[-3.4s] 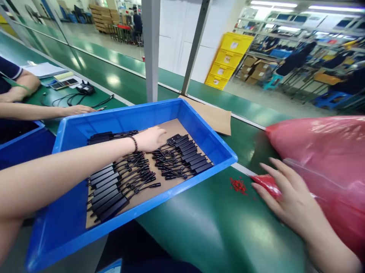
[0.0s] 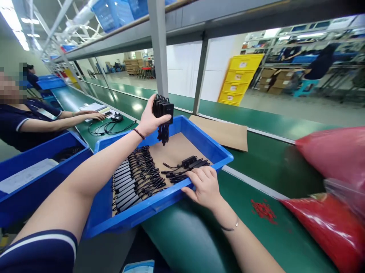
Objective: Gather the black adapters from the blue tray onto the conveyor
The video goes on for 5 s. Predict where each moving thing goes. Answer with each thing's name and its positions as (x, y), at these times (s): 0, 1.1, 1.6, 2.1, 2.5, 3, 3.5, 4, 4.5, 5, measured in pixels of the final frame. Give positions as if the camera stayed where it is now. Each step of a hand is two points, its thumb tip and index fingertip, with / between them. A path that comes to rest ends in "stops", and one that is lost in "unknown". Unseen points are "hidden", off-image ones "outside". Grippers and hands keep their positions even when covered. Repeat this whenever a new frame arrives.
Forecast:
bunch of black adapters with cables: (163, 114) (133, 120) (135, 121) (140, 126) (132, 121) (125, 115) (122, 115) (119, 116) stops
left hand: (168, 118)/(156, 96) (115, 118)/(144, 113) unknown
right hand: (183, 189)/(186, 175) (145, 143)/(141, 141) (145, 152)/(140, 145) (148, 163)/(143, 157) (153, 164)/(144, 154) (148, 153)/(143, 132) (146, 148)/(142, 136) (146, 147)/(140, 141) (148, 144)/(145, 141) (146, 149)/(142, 145)

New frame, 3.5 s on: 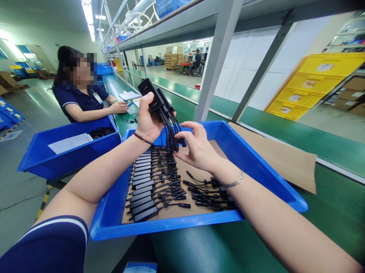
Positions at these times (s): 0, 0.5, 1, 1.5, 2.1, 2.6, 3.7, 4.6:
bunch of black adapters with cables: (159, 108) (156, 107) (155, 105) (155, 105) (168, 114) (187, 142) (186, 138) (185, 138)
left hand: (148, 94)/(162, 96) (147, 93)/(161, 97) (147, 93)/(158, 96) (151, 94)/(157, 95) (162, 103)/(175, 101) (186, 134)/(199, 131) (177, 122)/(180, 110) (181, 122)/(190, 113)
right hand: (177, 152)/(177, 137) (178, 151)/(174, 143) (180, 149)/(178, 144) (177, 153)/(174, 147) (182, 149)/(191, 118) (186, 157)/(186, 124) (179, 143)/(192, 115) (176, 149)/(188, 118)

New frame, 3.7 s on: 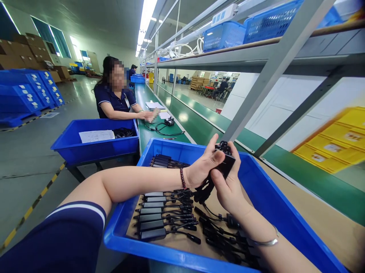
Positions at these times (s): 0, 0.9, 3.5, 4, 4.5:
left hand: (221, 151)/(216, 136) (220, 150)/(225, 142) unknown
right hand: (213, 170)/(231, 146) (205, 174)/(229, 149) unknown

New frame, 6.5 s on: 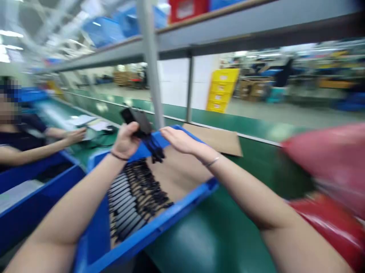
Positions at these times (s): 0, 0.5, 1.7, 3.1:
bunch of black adapters with cables: hidden hidden (126, 131) (141, 149)
right hand: (157, 131)/(155, 133) (145, 134)/(133, 149) (144, 146)/(140, 157) (143, 153)/(135, 136)

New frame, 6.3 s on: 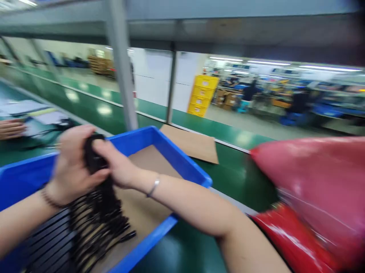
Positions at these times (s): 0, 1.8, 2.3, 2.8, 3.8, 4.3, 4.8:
bunch of black adapters with cables: outside outside outside outside outside outside (78, 270)

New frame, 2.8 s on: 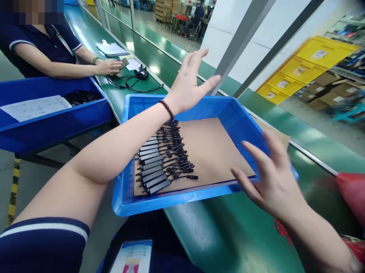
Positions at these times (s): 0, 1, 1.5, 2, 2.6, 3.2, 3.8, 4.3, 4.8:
bunch of black adapters with cables: (156, 179) (156, 179) (156, 177) (164, 175) (162, 179) (171, 165) (205, 94) (201, 98) (200, 90)
right hand: (236, 170)/(244, 143) (166, 166)/(162, 155) (161, 187)/(145, 166) (172, 186)/(154, 168) (174, 187)/(155, 170) (188, 174)/(163, 152) (206, 98)/(206, 69) unknown

